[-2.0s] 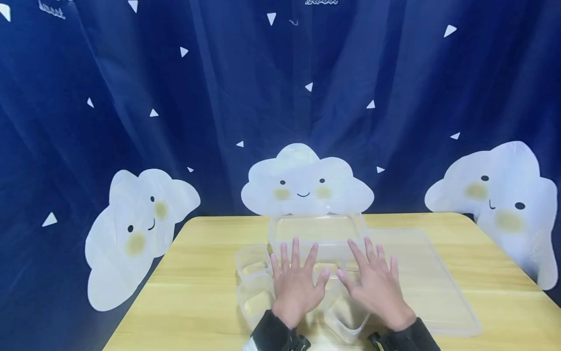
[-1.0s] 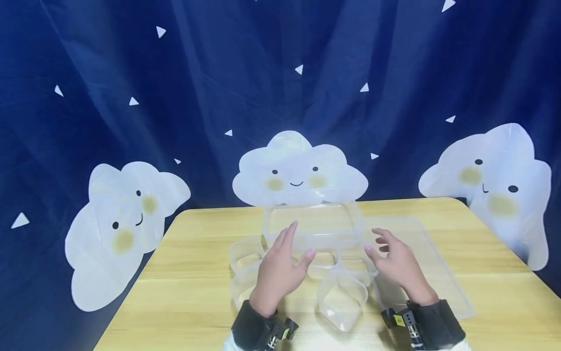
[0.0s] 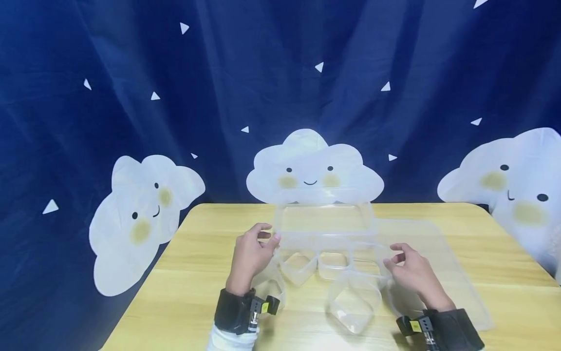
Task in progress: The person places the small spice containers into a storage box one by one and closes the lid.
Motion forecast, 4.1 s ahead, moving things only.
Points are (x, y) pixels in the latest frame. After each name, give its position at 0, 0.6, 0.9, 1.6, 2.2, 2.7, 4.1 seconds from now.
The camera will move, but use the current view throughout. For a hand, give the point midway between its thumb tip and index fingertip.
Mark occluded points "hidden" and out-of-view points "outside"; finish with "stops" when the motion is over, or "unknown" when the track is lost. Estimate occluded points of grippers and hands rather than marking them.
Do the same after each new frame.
small clear square spice container: (369, 261) (371, 262) (372, 262) (378, 263) (382, 259) (382, 258) (378, 252)
right hand: (388, 255) (389, 258) (392, 257) (397, 257) (401, 254) (402, 251) (396, 240)

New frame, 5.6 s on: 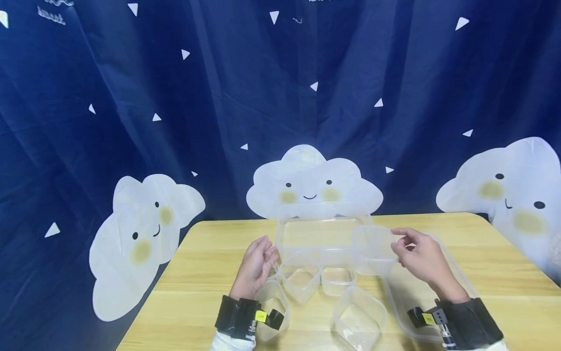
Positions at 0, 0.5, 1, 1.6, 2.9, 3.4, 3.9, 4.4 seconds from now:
small clear square spice container: (373, 251) (371, 244) (366, 239) (363, 234) (360, 229) (360, 228) (358, 230) (357, 233)
right hand: (393, 238) (390, 233) (386, 227) (382, 221) (379, 214) (378, 216) (376, 218) (374, 220)

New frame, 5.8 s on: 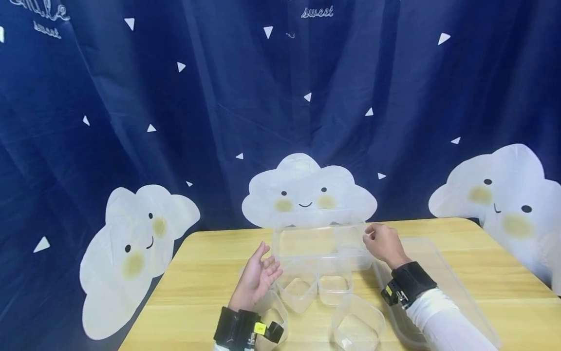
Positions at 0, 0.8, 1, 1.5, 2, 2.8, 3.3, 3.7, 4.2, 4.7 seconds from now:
right hand: (367, 236) (366, 241) (369, 243) (370, 243) (370, 242) (369, 242) (369, 242) (366, 242) (371, 246) (374, 261)

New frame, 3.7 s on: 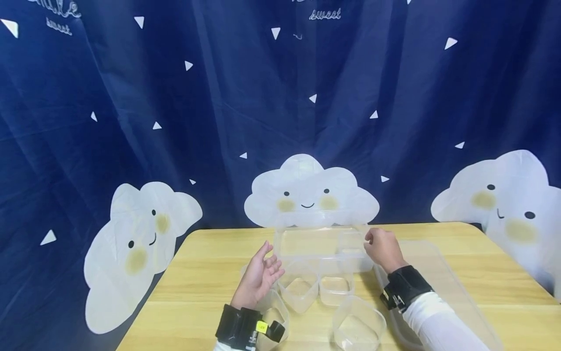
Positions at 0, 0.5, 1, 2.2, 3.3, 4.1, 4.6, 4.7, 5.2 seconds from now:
right hand: (368, 243) (374, 248) (377, 262) (373, 246) stops

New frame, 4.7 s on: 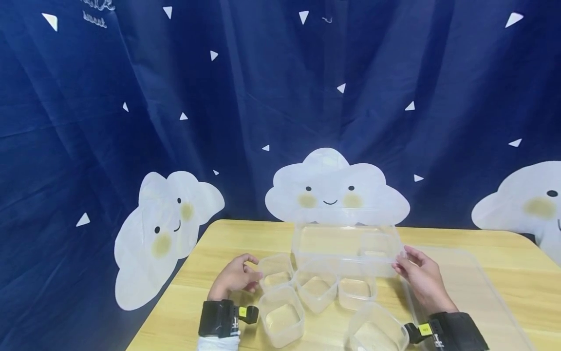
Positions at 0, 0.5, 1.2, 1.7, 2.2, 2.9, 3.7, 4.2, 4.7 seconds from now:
small clear square spice container: (275, 272) (276, 272) (274, 271) (274, 268) (276, 265) (275, 260) (275, 256) stops
left hand: (259, 271) (259, 271) (256, 266) (255, 262) (257, 258) (254, 255) (254, 252) stops

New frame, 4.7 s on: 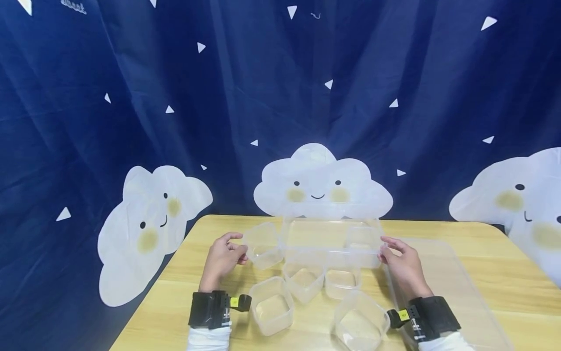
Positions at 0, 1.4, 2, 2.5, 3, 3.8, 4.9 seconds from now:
small clear square spice container: (264, 246) (265, 241) (267, 240) (268, 238) (266, 240) (267, 238) (273, 236)
left hand: (243, 242) (245, 239) (247, 238) (249, 235) (245, 238) (247, 235) (254, 231)

